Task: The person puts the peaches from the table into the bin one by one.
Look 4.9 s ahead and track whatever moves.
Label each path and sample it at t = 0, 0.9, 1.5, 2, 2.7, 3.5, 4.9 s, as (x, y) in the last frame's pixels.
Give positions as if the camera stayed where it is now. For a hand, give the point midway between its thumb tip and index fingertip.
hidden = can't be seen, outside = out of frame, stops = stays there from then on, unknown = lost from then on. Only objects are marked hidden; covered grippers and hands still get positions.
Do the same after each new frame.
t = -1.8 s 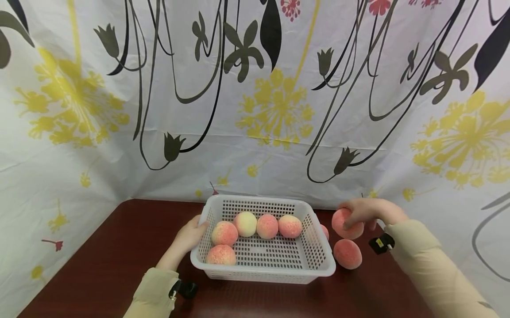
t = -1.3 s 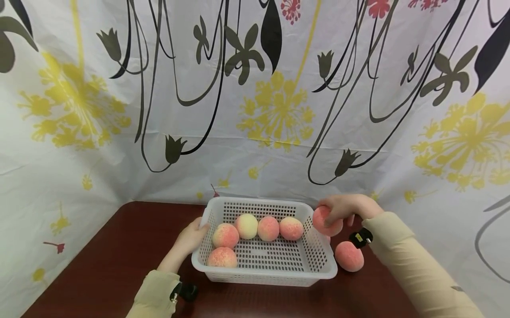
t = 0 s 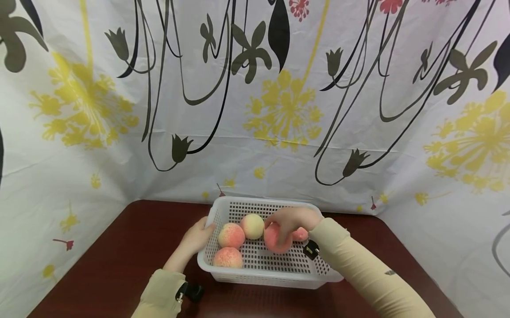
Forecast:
pink peach: (277, 238) (260, 248) (256, 251) (253, 251) stops
right hand: (276, 238) (263, 248) (260, 250) (254, 251) (254, 251) (255, 247) (255, 237)

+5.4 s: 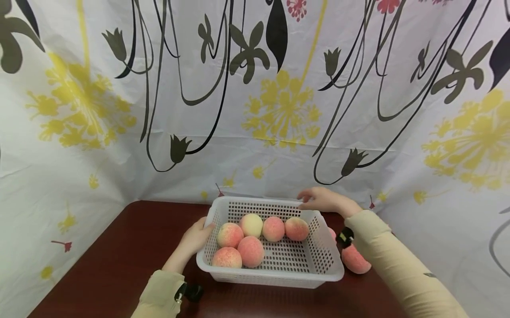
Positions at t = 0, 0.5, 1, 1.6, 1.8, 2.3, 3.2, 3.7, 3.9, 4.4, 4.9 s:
yellow and pink peach: (331, 235) (331, 235) hidden hidden hidden (334, 225) (344, 214) (337, 206) (329, 206) (308, 211) (294, 231)
right hand: (301, 203) (332, 224) (325, 235) (325, 236) (325, 234) (332, 224) (345, 209) (338, 201) (331, 201) (309, 207) (295, 227)

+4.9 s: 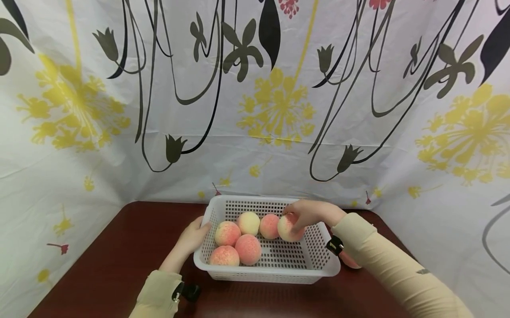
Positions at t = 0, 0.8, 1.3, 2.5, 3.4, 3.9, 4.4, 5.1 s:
yellow and pink peach: (290, 228) (279, 250) (276, 254) (276, 257) stops
right hand: (291, 224) (280, 247) (277, 252) (278, 258) (276, 259) (276, 259) (286, 236) (346, 235)

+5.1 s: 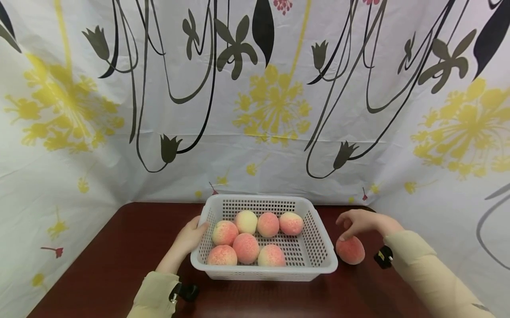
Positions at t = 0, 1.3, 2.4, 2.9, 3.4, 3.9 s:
reddish-pink peach: (350, 250) (349, 248) (346, 214) (313, 208) (290, 230) (288, 239)
right hand: (343, 232) (349, 247) (346, 211) (314, 205) (293, 228) (294, 240)

